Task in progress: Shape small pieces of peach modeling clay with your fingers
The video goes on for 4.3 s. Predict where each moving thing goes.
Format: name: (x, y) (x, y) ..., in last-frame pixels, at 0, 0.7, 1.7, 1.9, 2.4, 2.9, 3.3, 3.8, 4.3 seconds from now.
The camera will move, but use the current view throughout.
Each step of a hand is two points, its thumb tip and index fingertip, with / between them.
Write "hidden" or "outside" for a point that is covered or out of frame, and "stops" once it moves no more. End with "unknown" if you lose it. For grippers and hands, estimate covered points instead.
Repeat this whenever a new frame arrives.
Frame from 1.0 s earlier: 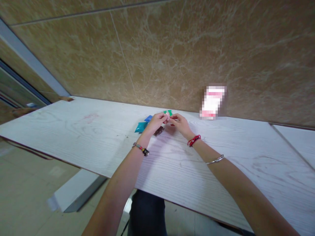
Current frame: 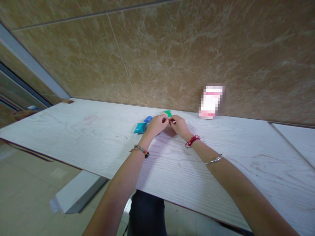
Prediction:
bag of peach clay: (165, 114) (165, 116) (166, 115) (166, 114) (170, 116) (173, 120) (187, 128) (191, 133) (197, 139)
left hand: (167, 120)/(166, 124) (166, 123)/(166, 126) (167, 122)/(168, 126) (168, 122)/(168, 126) (171, 122)/(169, 128) (177, 131)/(174, 111) (186, 132)/(187, 122) (193, 142)/(192, 130) (195, 146)/(201, 131)
right hand: (170, 122)/(168, 123) (170, 123)/(168, 125) (170, 122)/(169, 124) (171, 122)/(170, 125) (178, 119)/(177, 122) (180, 121)/(179, 124) (197, 128)/(195, 131) (209, 136)/(205, 136) (203, 141)/(201, 141)

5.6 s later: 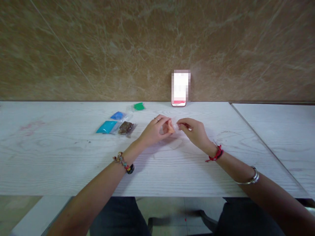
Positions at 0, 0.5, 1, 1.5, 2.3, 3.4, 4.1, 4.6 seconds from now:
left hand: (172, 131)/(173, 121) (170, 130)/(170, 123) (167, 137)/(166, 124) (165, 131)/(166, 122) (162, 126)/(163, 124) (164, 127)/(166, 125) (166, 126)/(168, 123) (167, 125)/(167, 123)
right hand: (179, 125)/(177, 125) (177, 126)/(173, 123) (179, 127)/(178, 128) (179, 126)/(177, 123) (180, 125)/(178, 126) (178, 130)/(176, 133) (176, 129)/(176, 131) (175, 131)/(176, 131)

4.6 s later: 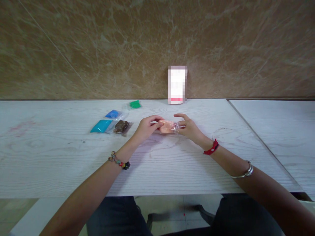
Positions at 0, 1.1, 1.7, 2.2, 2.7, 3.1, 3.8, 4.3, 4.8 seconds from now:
left hand: (164, 123)/(164, 121) (159, 121)/(162, 120) (170, 131)/(172, 124) (166, 123)/(167, 121) (171, 134)/(169, 124) (171, 137)/(167, 131) (169, 136)/(167, 130) stops
right hand: (172, 129)/(173, 129) (171, 129)/(168, 123) (173, 123)/(175, 125) (173, 124)/(173, 123) (172, 135)/(168, 126) (172, 133)/(171, 132) (171, 136)/(168, 128) (170, 134)/(168, 127) (173, 133)/(171, 129)

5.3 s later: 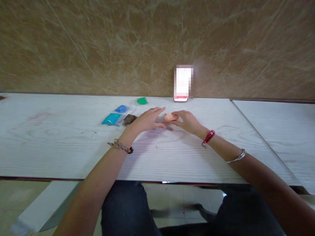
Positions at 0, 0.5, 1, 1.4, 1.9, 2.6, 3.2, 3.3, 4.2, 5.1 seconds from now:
bag of peach clay: (170, 117) (144, 109) (147, 108) stops
bag of dark blue clay: (121, 109) (122, 109) (129, 102) (170, 120) (174, 120) (181, 117) (177, 116) (177, 117) (172, 126) (173, 126)
left hand: (165, 125)/(164, 109) (123, 113)/(122, 104) (133, 105)/(131, 97) (172, 125)/(174, 116) (176, 127)/(174, 116) (180, 127)/(180, 121) (176, 125)/(176, 127) (175, 125)/(176, 128) (174, 130)/(176, 121) (175, 133)/(175, 119)
right hand: (171, 122)/(171, 116) (139, 109)/(142, 103) (158, 97)/(156, 97) (180, 120)/(177, 118) (181, 124)/(183, 125) (181, 123)/(179, 124) (179, 124)/(180, 127) (180, 125)/(182, 128) (185, 128)/(187, 131) (180, 130)/(175, 124)

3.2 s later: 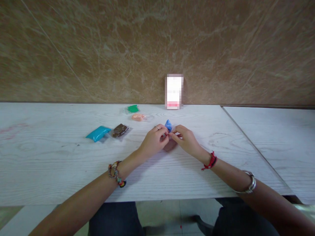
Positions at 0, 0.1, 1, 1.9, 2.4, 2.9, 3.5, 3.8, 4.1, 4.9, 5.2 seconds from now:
bag of dark blue clay: (168, 126) (169, 127) (164, 136) (165, 136) (170, 137) (168, 136) (135, 125) stops
bag of turquoise clay: (98, 134) (98, 134) (98, 134) (98, 134) (98, 134) (98, 134) (100, 136) (102, 125) (142, 130) (164, 137) (164, 137)
left hand: (167, 135)/(168, 138) (167, 135)/(168, 138) (166, 141)/(168, 131) (167, 143)/(167, 128) (168, 144)/(167, 133) (166, 143)/(164, 134) (109, 127)/(100, 128) (109, 120)/(105, 120) (150, 124)/(148, 122) (162, 144)/(161, 133) (163, 144)/(161, 133)
right hand: (171, 134)/(172, 137) (172, 135)/(174, 138) (178, 138)/(179, 141) (172, 140)/(167, 133) (172, 143)/(169, 133) (168, 141)/(165, 135) (137, 126)/(134, 119) (133, 128)/(130, 119) (153, 136)/(150, 114) (167, 147)/(166, 131) (167, 143)/(166, 134)

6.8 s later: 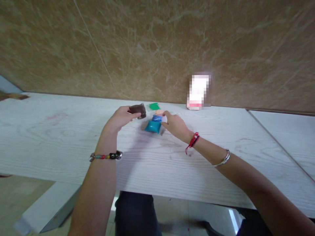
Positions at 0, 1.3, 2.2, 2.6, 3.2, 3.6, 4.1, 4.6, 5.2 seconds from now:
bag of brown clay: hidden (189, 133) (190, 137) (163, 109) (139, 115) stops
bag of green clay: (154, 106) (154, 106) (154, 106) (154, 106) (150, 105) (166, 107) (195, 135) (192, 143) (192, 143)
right hand: (163, 123)/(162, 118) (189, 139)/(190, 131) (190, 141)/(190, 136) (190, 129)/(189, 113) (151, 111)/(149, 107) (165, 103)/(164, 101) (200, 130)/(206, 127) (193, 152)/(189, 135) (192, 149)/(189, 140)

